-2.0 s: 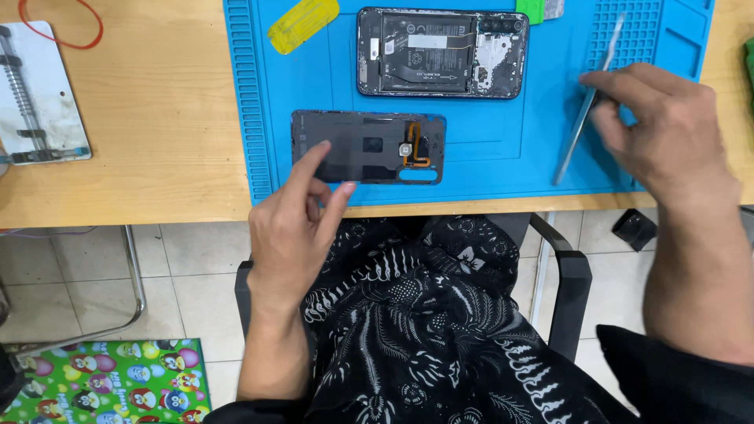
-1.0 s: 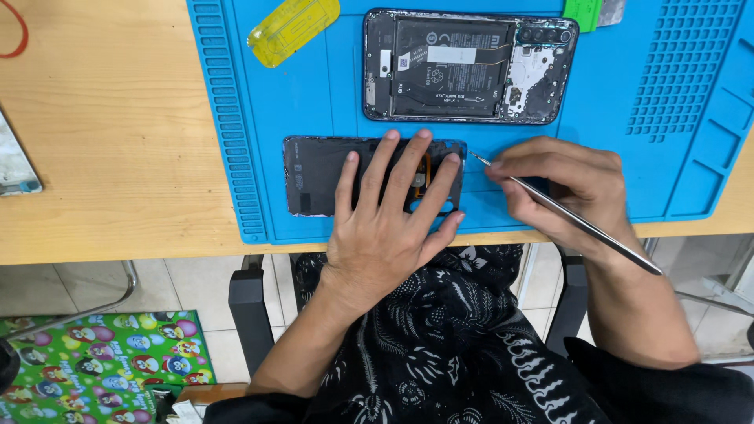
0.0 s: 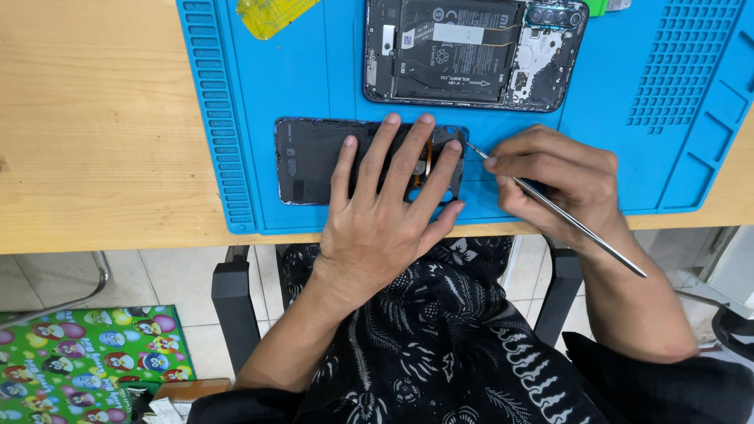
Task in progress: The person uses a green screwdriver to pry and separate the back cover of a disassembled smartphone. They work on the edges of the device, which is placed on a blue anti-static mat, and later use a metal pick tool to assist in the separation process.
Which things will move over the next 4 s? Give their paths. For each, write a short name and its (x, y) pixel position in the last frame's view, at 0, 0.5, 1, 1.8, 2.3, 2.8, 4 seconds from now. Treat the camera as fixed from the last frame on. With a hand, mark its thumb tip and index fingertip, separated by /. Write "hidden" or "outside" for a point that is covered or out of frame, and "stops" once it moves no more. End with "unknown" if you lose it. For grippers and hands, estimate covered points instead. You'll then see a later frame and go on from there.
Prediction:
metal tweezers: (558, 211) (557, 211) (560, 212) (558, 211) (574, 206) (577, 278) (655, 327)
left hand: (469, 204)/(457, 150) (468, 202)/(457, 150) (470, 205)/(457, 149) (470, 203)/(457, 149) (467, 200)/(448, 155) (481, 281)/(482, 275) (406, 307)/(409, 301)
right hand: (494, 181)/(491, 181) (494, 180)/(490, 179) (495, 179)/(492, 181) (496, 178)/(490, 178) (500, 178)/(495, 174) (547, 295)/(519, 273) (638, 322)/(646, 308)

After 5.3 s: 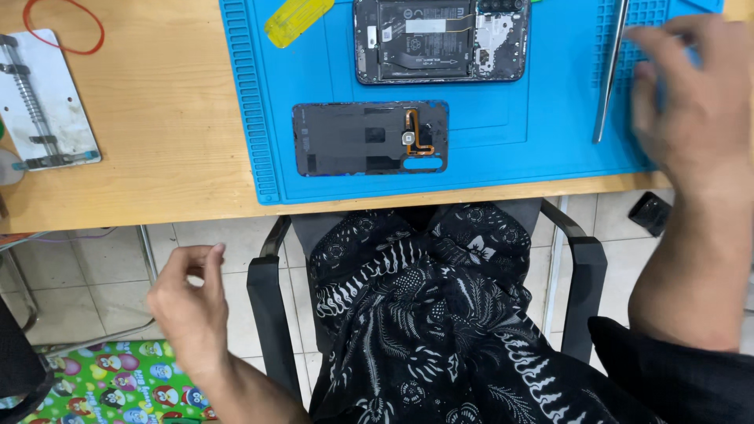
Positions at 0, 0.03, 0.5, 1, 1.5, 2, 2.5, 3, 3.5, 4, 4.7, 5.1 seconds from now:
black phone back cover: (370, 138) (370, 138) (370, 140) (376, 136) (283, 158) (290, 162) (293, 157) (295, 153) (292, 150) (273, 155) (261, 168) (261, 173)
green screwdriver tool: hidden hidden hidden (724, 183) (474, 261) (463, 260) (459, 265) (456, 266) (450, 272) (441, 278) (434, 278) (434, 276)
left hand: (223, 252)/(215, 260) (227, 247)/(222, 263) (373, 182)/(343, 107) (344, 168)/(316, 168) (262, 208)/(331, 138) (269, 207)/(339, 134) (273, 204)/(349, 129) (277, 197)/(350, 122) (272, 191)/(341, 122) (247, 229)/(311, 117) (249, 254)/(286, 106) (260, 254)/(287, 108)
right hand: (657, 67)/(647, 35) (667, 66)/(669, 19) unknown

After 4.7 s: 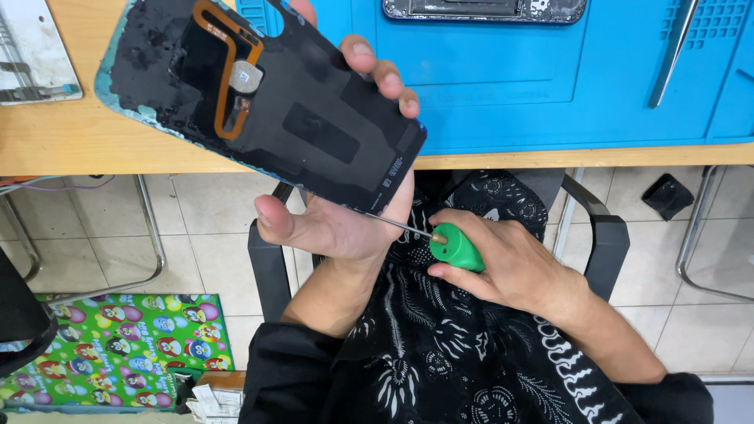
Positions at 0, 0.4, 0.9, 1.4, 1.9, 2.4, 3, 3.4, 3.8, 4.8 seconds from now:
black phone back cover: (273, 104) (274, 110) (279, 113) (283, 115) (299, 111) (302, 111) (313, 111) (286, 101) stops
green screwdriver tool: (454, 246) (454, 244) (451, 244) (447, 244) (449, 237) (445, 239) (444, 236) (483, 230) (485, 229) (495, 220)
left hand: (261, 205)/(304, 30) (272, 206)/(305, 32) (286, 210)/(312, 35) (292, 208)/(315, 34) (308, 209)/(334, 39) (311, 206)/(337, 41) (319, 202)/(349, 38) (260, 180)/(325, 28) (276, 171)/(325, 28) (282, 172)/(328, 29)
right hand: (435, 280)/(436, 227) (434, 278)/(436, 226) (431, 278)/(433, 225) (428, 278)/(430, 226) (428, 273)/(433, 221) (426, 274)/(431, 220) (425, 273)/(429, 216) (463, 262)/(470, 209) (464, 260)/(474, 210) (471, 247)/(485, 199)

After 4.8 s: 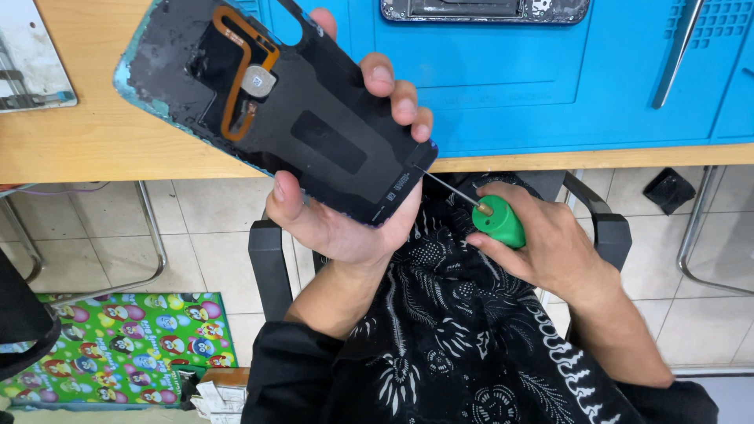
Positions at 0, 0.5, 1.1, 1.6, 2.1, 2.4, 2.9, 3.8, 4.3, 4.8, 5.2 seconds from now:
black phone back cover: (286, 110) (397, 144) (508, 197) (452, 178) (425, 161) (421, 158) (434, 155) (440, 152) stops
green screwdriver tool: (496, 220) (560, 201) (671, 161) (643, 163) (571, 200) (570, 203) (583, 196) (566, 216) (576, 208) stops
left hand: (283, 179)/(328, 33) (421, 185)/(419, 68) (342, 227)/(435, 167) (447, 187)/(434, 102) (422, 169)/(374, 78) (420, 164)/(370, 76) (426, 163)/(385, 76) (433, 158)/(395, 73) stops
right hand: (472, 247)/(486, 199) (541, 242)/(547, 177) (603, 185)/(646, 141) (589, 215)/(632, 135) (547, 237)/(568, 174) (546, 237)/(568, 177) (554, 233)/(580, 175) (543, 245)/(562, 195) (551, 237)/(572, 186) stops

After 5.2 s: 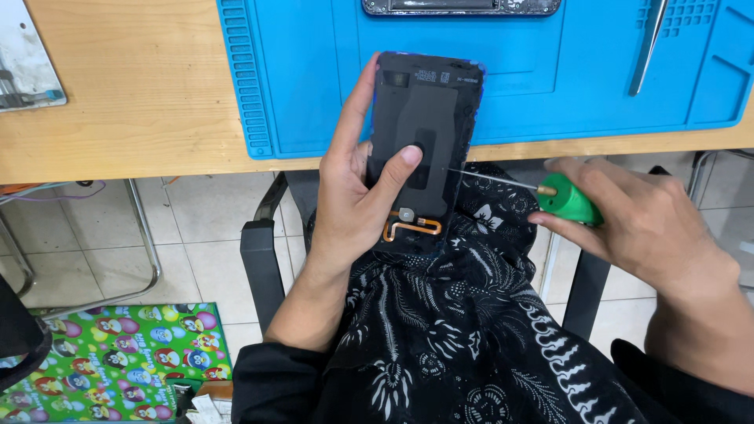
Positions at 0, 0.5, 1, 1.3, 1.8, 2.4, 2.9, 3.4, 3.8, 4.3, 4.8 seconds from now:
black phone back cover: (422, 152) (418, 155) (408, 147) (414, 142) (417, 135) (419, 137) (420, 145) (425, 148) (407, 136) (411, 134) (414, 136)
green screwdriver tool: (564, 198) (546, 216) (557, 210) (565, 208) (558, 212) (556, 217) (571, 198) (573, 197) (568, 223) (552, 220) (553, 217)
left hand: (415, 154)/(373, 73) (411, 144)/(384, 71) (404, 139)/(364, 62) (409, 142)/(365, 64) (412, 137)/(370, 60) (411, 136)/(371, 63) (413, 147)/(374, 73) (417, 150)/(382, 74) (403, 131)/(362, 61) (407, 130)/(365, 58) (410, 131)/(371, 60)
right hand: (539, 233)/(559, 176) (518, 253)/(533, 194) (531, 244)/(546, 189) (541, 243)/(559, 189) (539, 245)/(555, 189) (534, 247)/(551, 196) (545, 229)/(564, 176) (547, 229)/(569, 176) (541, 260)/(563, 197) (532, 248)/(547, 197) (533, 248)/(548, 196)

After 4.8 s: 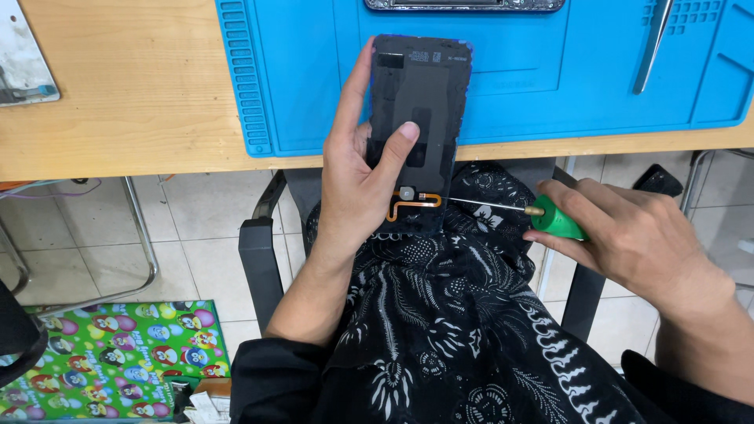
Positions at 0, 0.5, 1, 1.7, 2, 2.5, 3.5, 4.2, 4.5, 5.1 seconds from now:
black phone back cover: (416, 134) (411, 133) (415, 132) (407, 127) (407, 124) (405, 122) (383, 111) (284, 63) (273, 74) (269, 71)
green screwdriver tool: (554, 217) (547, 225) (546, 226) (544, 231) (544, 232) (542, 235) (513, 259) (429, 273) (450, 239) (469, 257)
left hand: (412, 129)/(373, 57) (409, 127)/(368, 56) (411, 126)/(370, 55) (403, 121)/(361, 51) (401, 121)/(359, 50) (400, 119)/(354, 48) (373, 109)/(310, 53) (286, 61)/outside (269, 54)/outside (431, 238)/(434, 234)
right hand: (533, 247)/(549, 195) (528, 253)/(543, 204) (526, 255)/(540, 206) (526, 261)/(538, 209) (526, 260)/(537, 210) (525, 263)/(535, 214) (479, 282)/(500, 242) (416, 309)/(406, 266) (445, 266)/(419, 236) (459, 285)/(455, 245)

